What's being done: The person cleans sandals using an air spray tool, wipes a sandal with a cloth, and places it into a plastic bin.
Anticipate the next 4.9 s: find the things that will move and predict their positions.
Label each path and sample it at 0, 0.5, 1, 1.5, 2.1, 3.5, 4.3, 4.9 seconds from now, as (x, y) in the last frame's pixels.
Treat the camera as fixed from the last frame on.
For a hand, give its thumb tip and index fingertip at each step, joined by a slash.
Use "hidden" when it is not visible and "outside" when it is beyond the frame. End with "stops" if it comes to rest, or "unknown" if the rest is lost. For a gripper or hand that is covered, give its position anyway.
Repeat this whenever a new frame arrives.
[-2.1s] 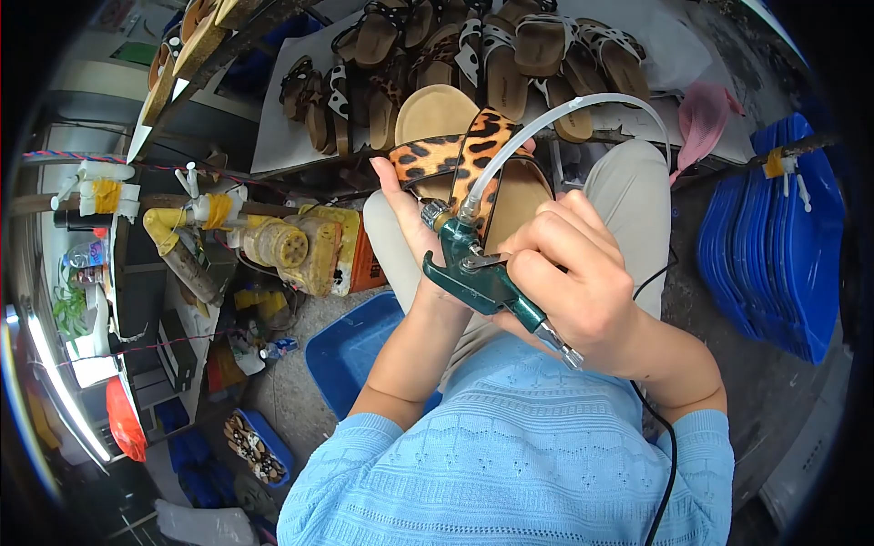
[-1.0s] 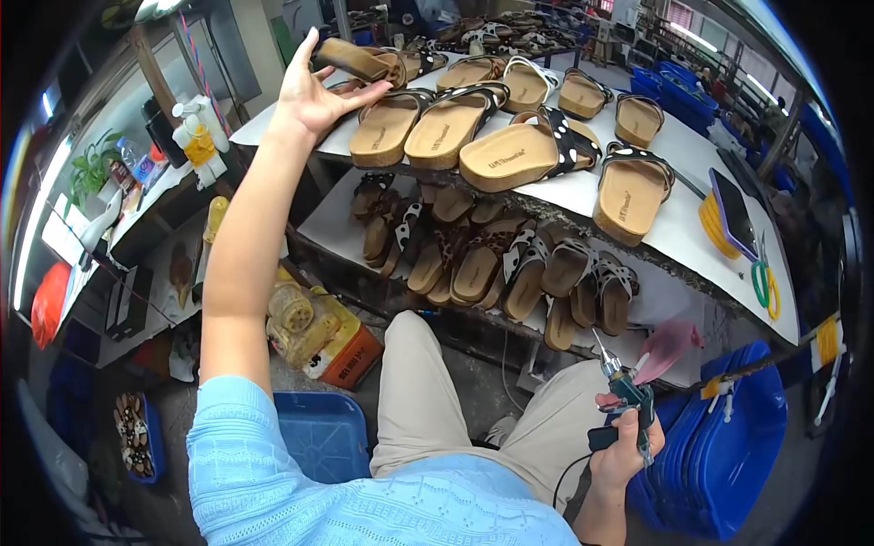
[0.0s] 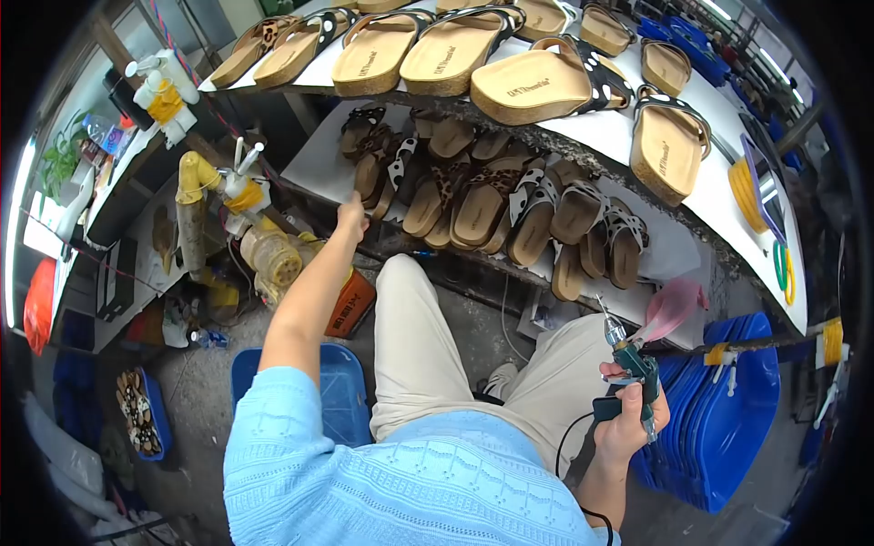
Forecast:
leopard-print cross-strap sandal: (373, 169) (371, 168) (385, 165) (364, 281) (465, 309) (476, 302) (481, 309) (503, 321)
green air spray gun: (635, 369) (611, 371) (647, 372) (551, 377) (534, 382) (537, 379) (554, 386) (483, 411)
left hand: (356, 191)/(359, 201) (368, 188)/(357, 188) (376, 160)/(373, 153) (321, 232)/(401, 203) (425, 294)/(506, 265) (414, 275)/(500, 253) (411, 276)/(494, 247) (414, 267)/(521, 259)
right hand: (628, 386)/(623, 366) (600, 380)/(597, 368) (641, 392)/(635, 373) (517, 403)/(548, 394) (519, 386)/(548, 387) (519, 386)/(552, 382) (528, 393)/(556, 396) (486, 433)/(513, 418)

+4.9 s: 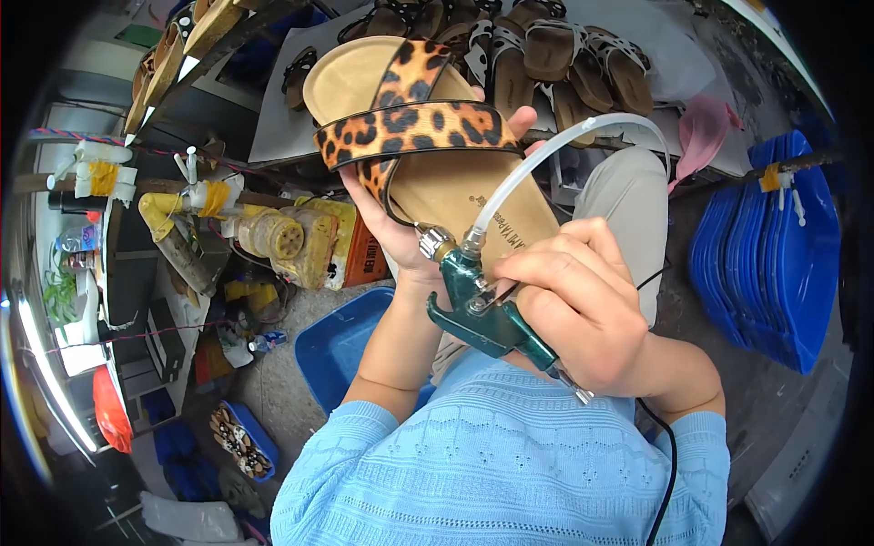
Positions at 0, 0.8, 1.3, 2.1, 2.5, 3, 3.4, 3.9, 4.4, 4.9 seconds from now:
leopard-print cross-strap sandal: (430, 161) (429, 164) (421, 166) (460, 226) (460, 229) (457, 228) (456, 226) (460, 222) (462, 199) (447, 156)
green air spray gun: (485, 307) (483, 314) (559, 318) (587, 207) (581, 215) (586, 220) (589, 219) (595, 213) (646, 245) (507, 254)
left hand: (332, 161)/(466, 93) (322, 172)/(461, 87) (316, 165)/(430, 86) (315, 161)/(446, 97) (321, 157)/(462, 94) (314, 159)/(474, 90) (317, 155)/(469, 90) (337, 141)/(486, 93) (326, 142)/(478, 97) (345, 151)/(464, 107)
right hand: (503, 336)/(530, 305) (512, 359)/(533, 311) (553, 355)/(591, 318) (549, 220)/(593, 203) (550, 228)/(591, 211) (556, 237)/(594, 219) (561, 236)/(598, 218) (557, 231)/(601, 214) (597, 305)/(645, 265) (488, 287)/(534, 254)

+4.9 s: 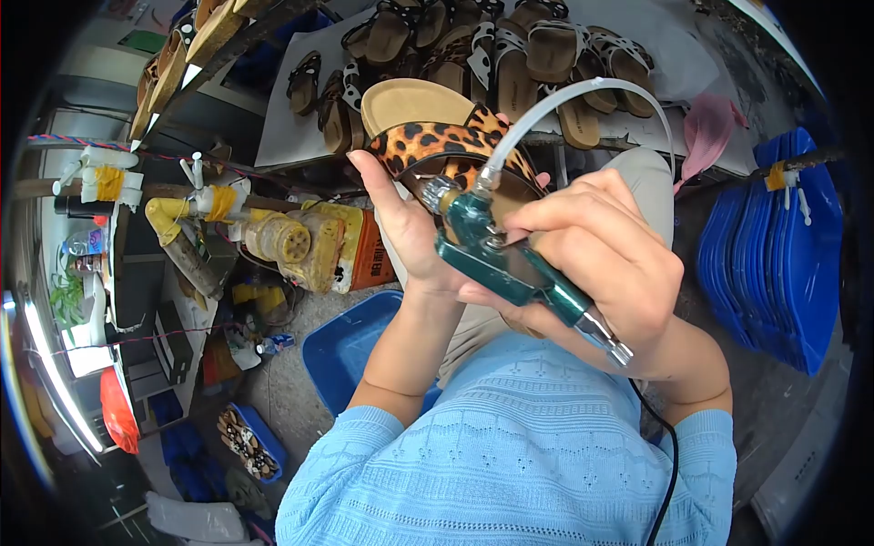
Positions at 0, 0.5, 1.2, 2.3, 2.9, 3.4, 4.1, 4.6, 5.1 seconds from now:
leopard-print cross-strap sandal: (448, 161) (458, 162) (461, 165) hidden (485, 215) (538, 180) (552, 184) (570, 186) (558, 180)
green air spray gun: (508, 259) (474, 282) (481, 290) (691, 131) (741, 117) (745, 139) stops
white wiping cloth: (684, 66) (684, 66) (684, 66) (684, 66) (684, 66) (684, 66) (679, 62) (608, 180) (595, 200)
left hand: (347, 157)/(465, 111) (349, 158)/(493, 120) (344, 161)/(479, 112) unknown
right hand: (488, 293)/(534, 260) (495, 308)/(526, 276) (502, 323)/(534, 287) (687, 154)/(692, 143) (730, 112)/(734, 118) (681, 69)/(690, 72) (695, 53)/(696, 48) (597, 191)/(580, 146) (599, 203)/(589, 169)

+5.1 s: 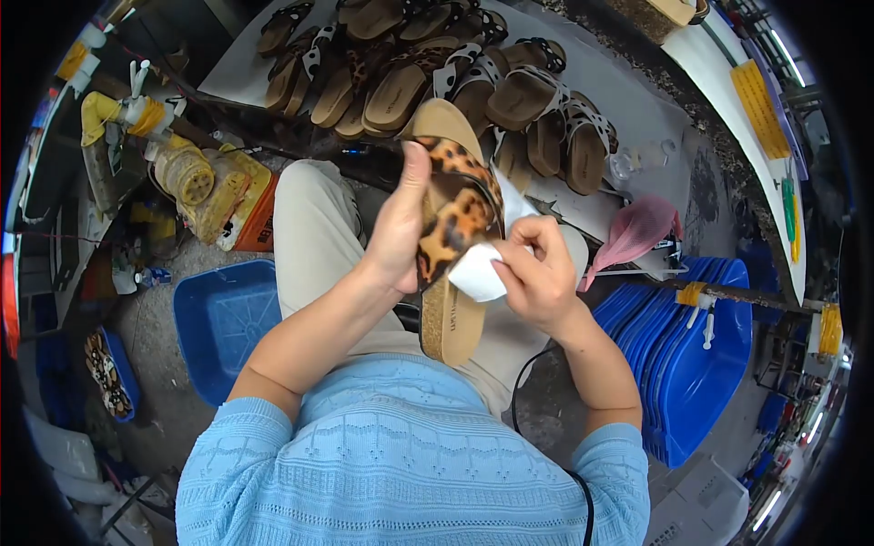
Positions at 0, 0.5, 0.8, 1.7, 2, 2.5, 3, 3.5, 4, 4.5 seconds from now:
leopard-print cross-strap sandal: (453, 232) (446, 221) (444, 219) (447, 214) (463, 220) (458, 257) (440, 251) (401, 231) (423, 229) (338, 223)
white wiping cloth: (486, 262) (646, 157) (643, 158) (647, 162) (546, 186) (454, 196) (443, 183) (641, 180) (621, 188) (621, 188)
left hand: (401, 142)/(478, 163) (360, 130)/(477, 147) (354, 130)/(478, 145) (370, 114)/(483, 142) (405, 125)/(495, 155) (420, 141)/(507, 164) (409, 145)/(478, 166) (345, 147)/(433, 174) (353, 141)/(453, 167) (249, 190)/(346, 158)
right hand: (488, 267)/(491, 233) (675, 144)/(678, 137) (661, 141)/(678, 146) (670, 148)/(681, 152) (564, 198)/(579, 177) (488, 236)/(462, 197) (462, 214)/(449, 181) (662, 200)/(665, 174) (635, 204)/(643, 193) (665, 230)/(666, 225)

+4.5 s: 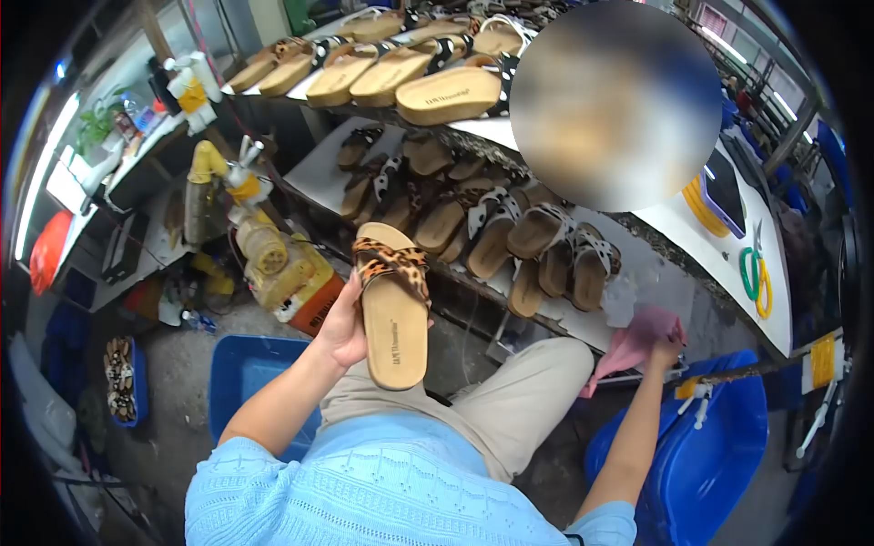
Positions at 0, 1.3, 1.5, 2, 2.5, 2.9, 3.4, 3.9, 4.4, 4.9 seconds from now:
leopard-print cross-strap sandal: hidden hidden hidden hidden hidden hidden hidden (610, 79) (617, 79) (632, 47)
blue plastic bin: (710, 457) (710, 457) (710, 457) (711, 471) (715, 485) outside (531, 519) (515, 499) stops
left hand: (343, 267)/(402, 265) (282, 10)/outside outside (242, 118)/(270, 87) (438, 319)/(469, 285) (431, 347)/(462, 325) (407, 388)/(434, 364) (409, 342)/(428, 323) (370, 368)/(388, 347) (354, 352)/(368, 334)
right hand: (665, 335)/(667, 331) (562, 421)/(582, 424) (602, 396)/(609, 387) (672, 498)/(663, 505) (711, 542)/outside outside (471, 515)/(472, 512) (636, 457)/(640, 453) (601, 83)/(636, 86) (636, 62)/(670, 64)

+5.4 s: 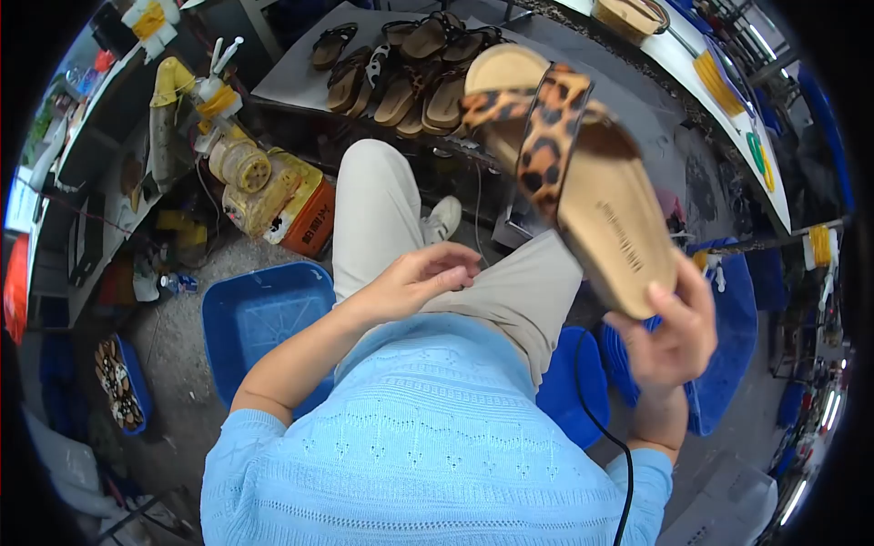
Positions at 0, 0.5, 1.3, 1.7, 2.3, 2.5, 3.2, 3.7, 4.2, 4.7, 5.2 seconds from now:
leopard-print cross-strap sandal: (574, 171) (453, 200) (522, 213) (537, 260) (308, 220) (299, 213) (309, 185) (400, 184) (440, 233) (443, 248) (461, 249)
left hand: (464, 276)/(476, 257) (388, 170)/(469, 171) (493, 175)/(528, 188) (514, 228)/(554, 242) (264, 233)/(312, 197) (260, 233)/(307, 193) (268, 207)/(330, 178) (331, 190)/(394, 162) (358, 223)/(424, 186) (386, 178)/(457, 181) (453, 218)/(481, 183)
right hand: (604, 313)/(652, 283) (500, 264)/(504, 257) (540, 240)/(528, 239) (549, 289)/(545, 284) (409, 177)/(408, 185) (406, 159)/(409, 167) (399, 158)/(399, 160) (425, 209)/(426, 205) (460, 280)/(465, 270) (503, 262)/(482, 256) (512, 206)/(491, 207)

